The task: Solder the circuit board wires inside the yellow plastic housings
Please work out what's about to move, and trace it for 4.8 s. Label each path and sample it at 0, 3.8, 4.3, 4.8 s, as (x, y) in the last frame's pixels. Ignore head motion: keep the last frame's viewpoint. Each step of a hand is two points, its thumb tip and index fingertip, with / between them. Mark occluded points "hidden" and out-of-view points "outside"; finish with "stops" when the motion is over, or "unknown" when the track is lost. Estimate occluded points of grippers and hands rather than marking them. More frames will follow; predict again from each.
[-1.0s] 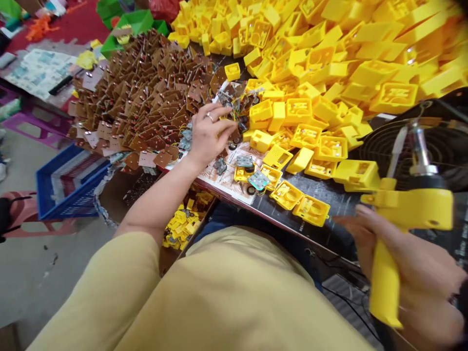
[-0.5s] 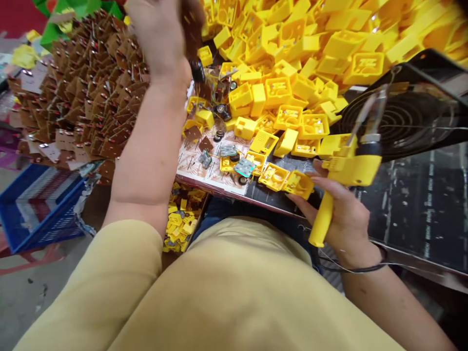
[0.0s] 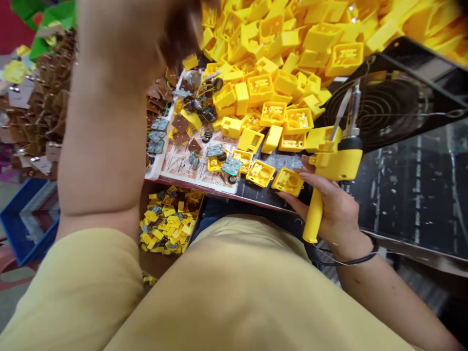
yellow soldering gun: (333, 168) hidden (380, 220) (346, 226)
left hand: outside/(222, 10) (260, 176)/(255, 177) (267, 176)/(259, 177) (270, 172)/(265, 177)

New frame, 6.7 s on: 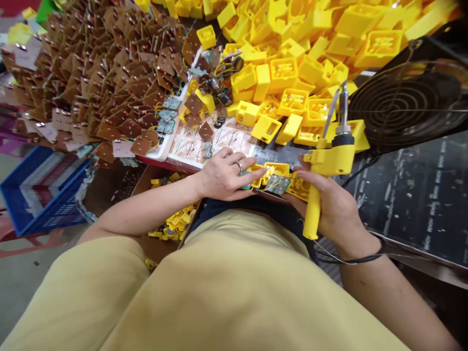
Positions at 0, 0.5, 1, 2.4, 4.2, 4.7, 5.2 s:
yellow soldering gun: (328, 163) (310, 97) (330, 153) (348, 142) hidden (276, 125) (315, 136)
yellow plastic housing: (247, 114) (247, 114) (244, 147) (249, 161) stops
yellow plastic housing: (265, 129) (265, 129) (271, 161) (273, 164) stops
yellow plastic housing: hidden hidden (266, 109) (274, 109) hidden (317, 175) (317, 175)
brown circuit board: hidden hidden hidden hidden (210, 84) (221, 101) hidden
left hand: (253, 191)/(265, 168) (163, 196)/(167, 189) (242, 158)/(253, 155) (270, 119)/(263, 119) (218, 79)/(205, 87) (223, 112)/(218, 103) (217, 152)/(209, 145)
right hand: (287, 193)/(295, 174) (256, 152)/(264, 123) (278, 186)/(277, 167) (280, 189)/(301, 162) unknown

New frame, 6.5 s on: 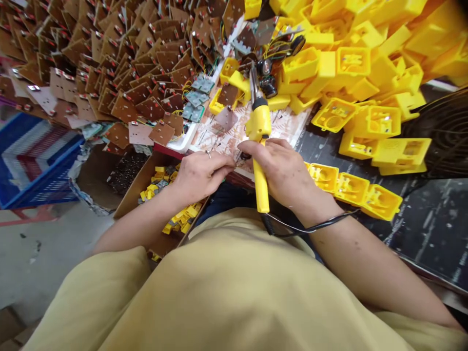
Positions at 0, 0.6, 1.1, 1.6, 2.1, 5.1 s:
yellow soldering gun: (259, 127) (336, 166) (331, 171) (321, 188) (313, 201) (419, 163)
wired board with round black buzzer: (241, 158) (247, 155) (249, 153) (249, 154) (250, 154) (273, 168)
left hand: (229, 165)/(234, 165) (238, 165)/(238, 167) (240, 163)/(240, 165) (247, 160)/(246, 167) (245, 160)/(245, 166) (274, 161)/(272, 165)
right hand: (250, 158)/(236, 148) (290, 188)/(297, 189) (290, 195)/(294, 193) unknown

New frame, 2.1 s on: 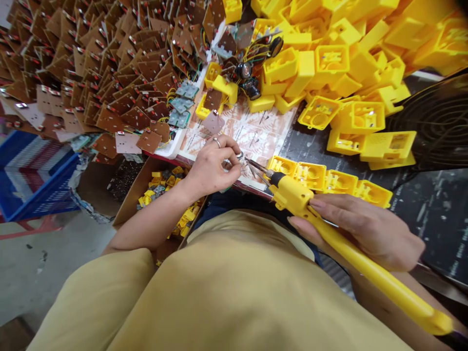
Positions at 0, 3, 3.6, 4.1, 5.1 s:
yellow soldering gun: (300, 201) (393, 160) (368, 195) (351, 217) (374, 169)
wired board with round black buzzer: (238, 157) (260, 170) hidden hidden hidden
left hand: (233, 163)/(234, 169) (260, 163)/(259, 167) (264, 164)/(261, 168) stops
right hand: (291, 215)/(295, 204) (329, 193)/(337, 172) unknown

